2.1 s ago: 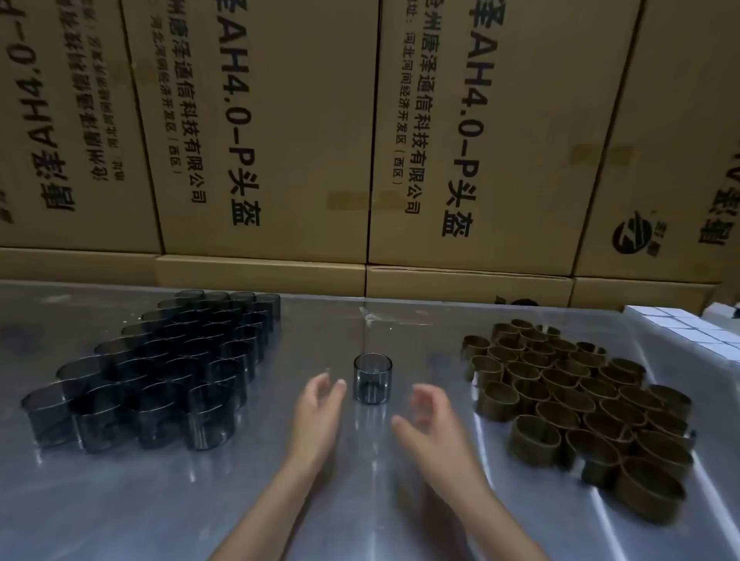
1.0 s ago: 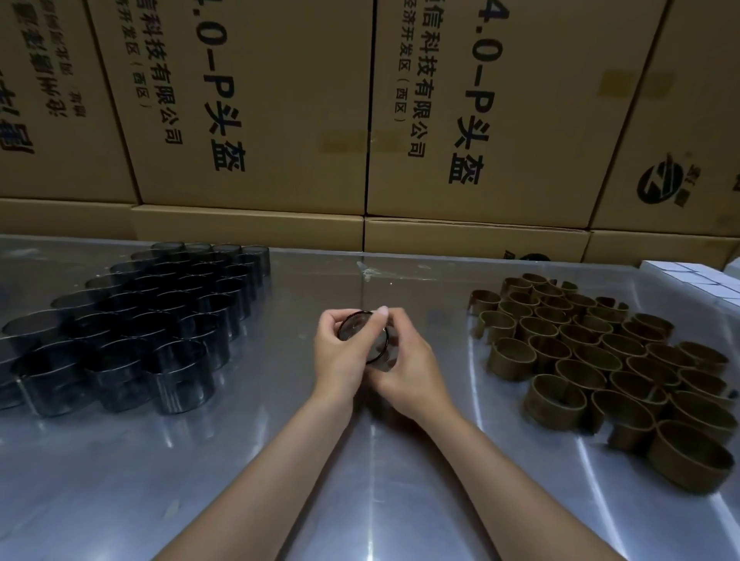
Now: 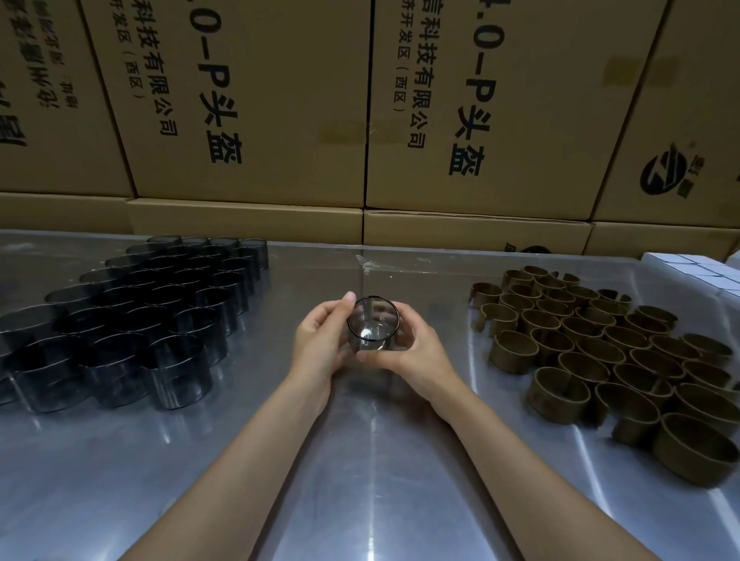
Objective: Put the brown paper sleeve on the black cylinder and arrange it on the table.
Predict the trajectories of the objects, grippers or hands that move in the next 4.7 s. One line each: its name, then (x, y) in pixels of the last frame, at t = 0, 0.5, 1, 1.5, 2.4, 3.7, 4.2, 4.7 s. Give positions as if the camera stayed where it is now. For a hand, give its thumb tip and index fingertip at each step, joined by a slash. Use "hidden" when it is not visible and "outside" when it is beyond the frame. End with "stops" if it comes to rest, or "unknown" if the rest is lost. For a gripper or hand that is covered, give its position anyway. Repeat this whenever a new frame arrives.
left hand: (355, 294)/(360, 307) (352, 297)/(387, 313) (355, 290)/(380, 301) (400, 318)/(380, 306) (365, 287)/(361, 311) (368, 330)/(361, 291) (370, 302)/(375, 321) (360, 333)/(353, 293)
right hand: (357, 357)/(372, 311) (345, 336)/(376, 297) (355, 335)/(380, 295) (360, 344)/(373, 294) (351, 344)/(368, 295) (392, 297)/(373, 304) (373, 336)/(379, 297) (371, 337)/(374, 309)

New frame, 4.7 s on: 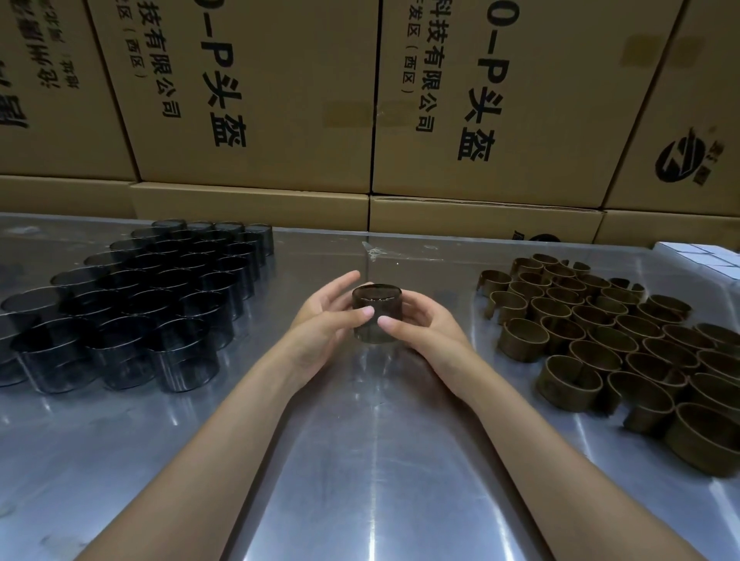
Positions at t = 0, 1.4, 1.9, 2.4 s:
dark smoked glass cup: (377, 312) (379, 325) (379, 325) (385, 325)
brown paper sleeve: (524, 340) (396, 273) (391, 280) (389, 292)
left hand: (368, 319)/(360, 278) (374, 261)/(375, 258) (370, 275)/(384, 291) (372, 286)/(387, 300)
right hand: (379, 323)/(382, 295) (413, 320)/(393, 304) (414, 291)/(411, 266) (417, 288)/(390, 282)

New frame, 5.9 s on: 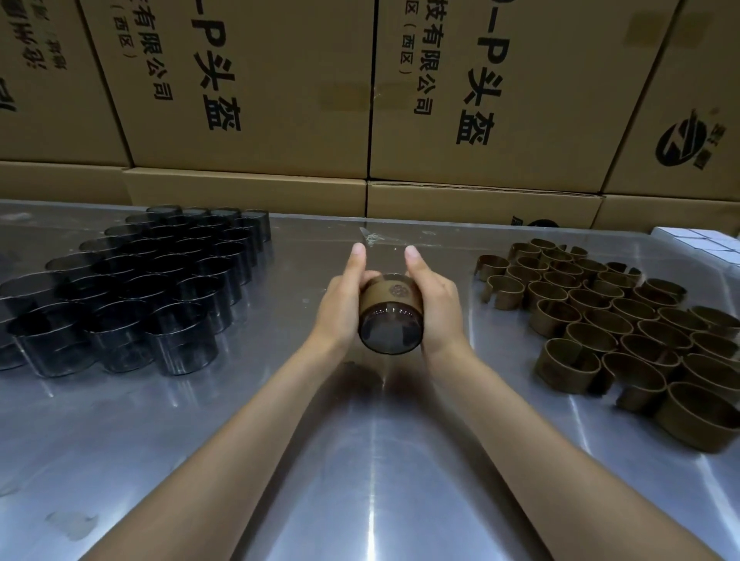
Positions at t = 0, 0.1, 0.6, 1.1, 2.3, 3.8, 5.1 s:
dark smoked glass cup: (391, 318) (389, 322) (391, 323) (392, 317) (321, 236) (313, 234) (313, 234)
brown paper sleeve: (391, 294) (390, 295) (391, 299) (392, 318) (322, 240) (313, 236) (313, 236)
dark smoked glass cup: (182, 338) (182, 338) (182, 338) (182, 338) (182, 338) (182, 338) (382, 323)
left hand: (363, 244)/(395, 295) (364, 248)/(396, 294) (361, 259)/(391, 297) (379, 284)/(385, 306) (325, 236)/(304, 220) (308, 324)/(287, 266) (415, 345)/(387, 291)
right hand: (414, 249)/(393, 280) (411, 252)/(393, 285) (420, 249)/(392, 290) (420, 264)/(404, 303) (393, 293)/(386, 301) (384, 361)/(371, 364) (361, 362)/(383, 305)

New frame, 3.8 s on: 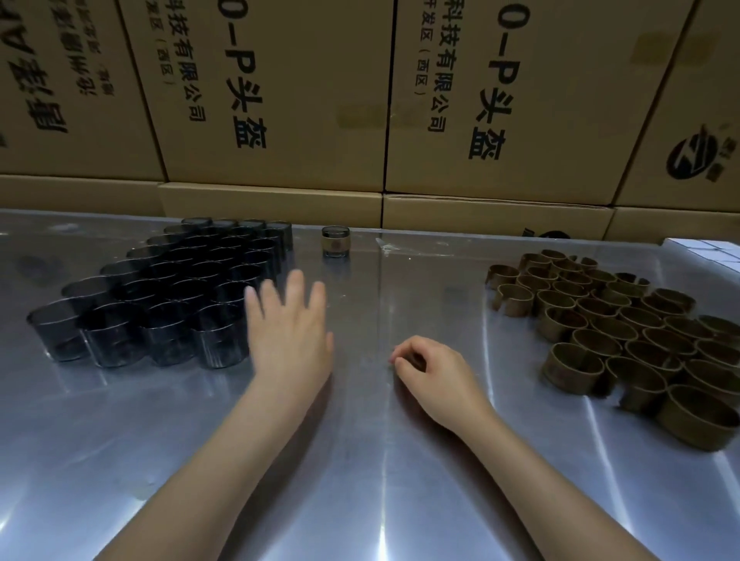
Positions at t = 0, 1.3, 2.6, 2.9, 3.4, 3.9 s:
dark smoked glass cup: (221, 335) (399, 325) (390, 330) (386, 338) (399, 316) (390, 322)
left hand: (331, 325)/(313, 273) (429, 345)/(404, 296) (413, 340)/(393, 309) (384, 300)/(376, 307) (378, 312)/(404, 310) (359, 289)/(401, 310)
right hand: (400, 360)/(389, 363) (380, 360)/(399, 309) (377, 372)/(395, 322) (368, 366)/(380, 312) (362, 327)/(393, 284) (362, 348)/(390, 299)

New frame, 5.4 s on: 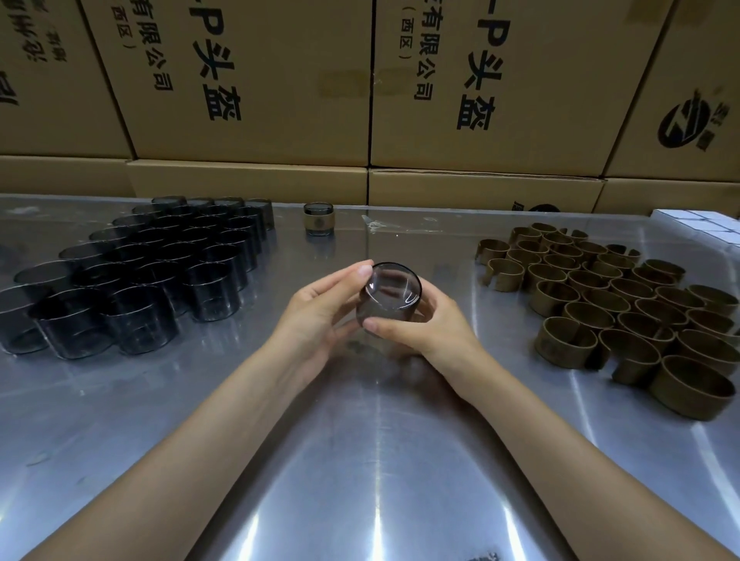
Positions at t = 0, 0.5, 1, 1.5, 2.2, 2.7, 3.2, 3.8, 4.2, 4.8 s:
dark smoked glass cup: (388, 296) (377, 308) (377, 299) (384, 293) (390, 292) (383, 297) (387, 295) (389, 313) stops
brown paper sleeve: (505, 274) (505, 274) (505, 274) (505, 274) (505, 274) (505, 274) (505, 274) (505, 274) (506, 268) (427, 256)
left hand: (371, 271)/(380, 267) (384, 261)/(370, 280) (368, 294)/(366, 269) (379, 281)/(373, 266) (388, 295)/(370, 260) (376, 322)/(368, 270) (379, 308)/(364, 262) (352, 278)/(348, 258) (346, 272)/(353, 263) (347, 269)/(359, 266)
right hand: (364, 330)/(374, 281) (345, 337)/(359, 280) (389, 280)/(387, 275) (391, 329)/(400, 277) (397, 301)/(402, 270) (393, 283)/(386, 271) (385, 321)/(393, 280) (458, 300)/(456, 270) (485, 283)/(503, 256) (419, 271)/(423, 270)

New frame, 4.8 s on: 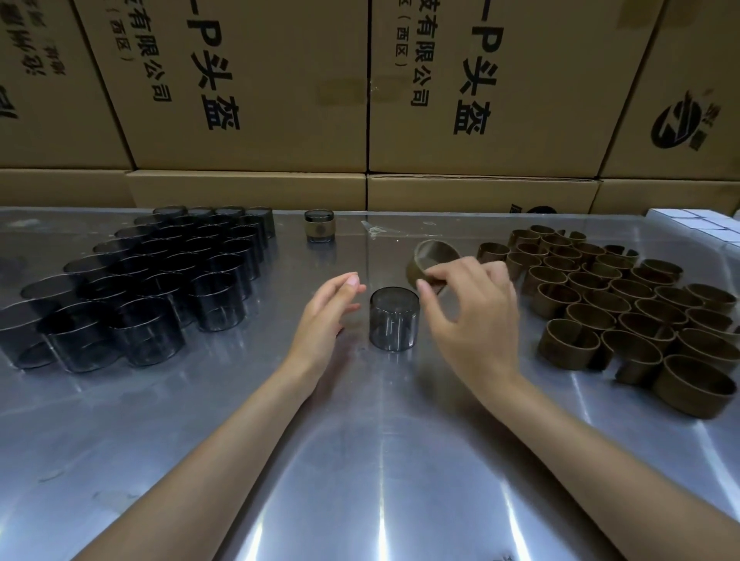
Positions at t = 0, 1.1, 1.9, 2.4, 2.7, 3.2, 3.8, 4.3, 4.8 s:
dark smoked glass cup: (394, 319) (395, 323) (403, 320) (404, 308) (402, 305) (405, 303) (410, 303) (408, 351) (413, 355)
brown paper sleeve: (434, 265) (400, 294) (403, 293) (406, 278) (404, 293) (409, 299) (414, 311) (412, 340) (418, 343)
left hand: (352, 277)/(363, 273) (385, 288)/(390, 288) (390, 296)/(409, 294) (377, 267)/(404, 274) (372, 281)/(391, 275) (389, 287)/(394, 296) (386, 282)/(418, 299) (368, 269)/(374, 331) (378, 272)/(390, 338)
right hand: (423, 278)/(427, 276) (413, 287)/(390, 285) (413, 293)/(399, 293) unknown

